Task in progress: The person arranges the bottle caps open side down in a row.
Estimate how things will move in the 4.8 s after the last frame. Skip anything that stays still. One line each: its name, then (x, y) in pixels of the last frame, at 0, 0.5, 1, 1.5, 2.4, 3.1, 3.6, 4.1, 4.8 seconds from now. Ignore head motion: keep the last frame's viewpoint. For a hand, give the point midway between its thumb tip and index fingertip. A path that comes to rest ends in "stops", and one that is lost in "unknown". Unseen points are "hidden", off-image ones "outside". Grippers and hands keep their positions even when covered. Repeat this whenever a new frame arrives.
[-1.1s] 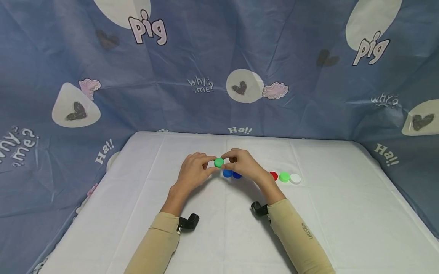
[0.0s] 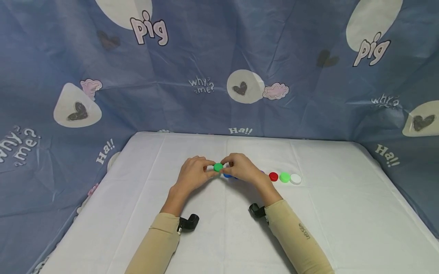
left hand: (213, 169) (213, 173) (212, 174) (211, 173) (197, 173) (197, 174) (197, 175) (198, 172) (200, 170)
right hand: (215, 168) (215, 172) (215, 174) (214, 171) (202, 171) (201, 173) (202, 174) (201, 171) (202, 170)

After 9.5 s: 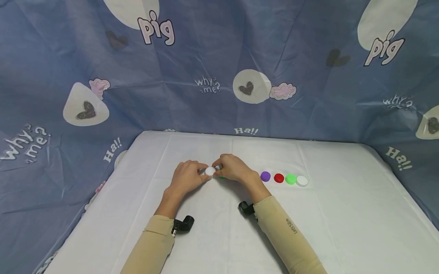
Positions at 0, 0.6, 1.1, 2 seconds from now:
left hand: (205, 172) (205, 172) (202, 169) (199, 161)
right hand: (208, 172) (208, 171) (213, 165) (228, 157)

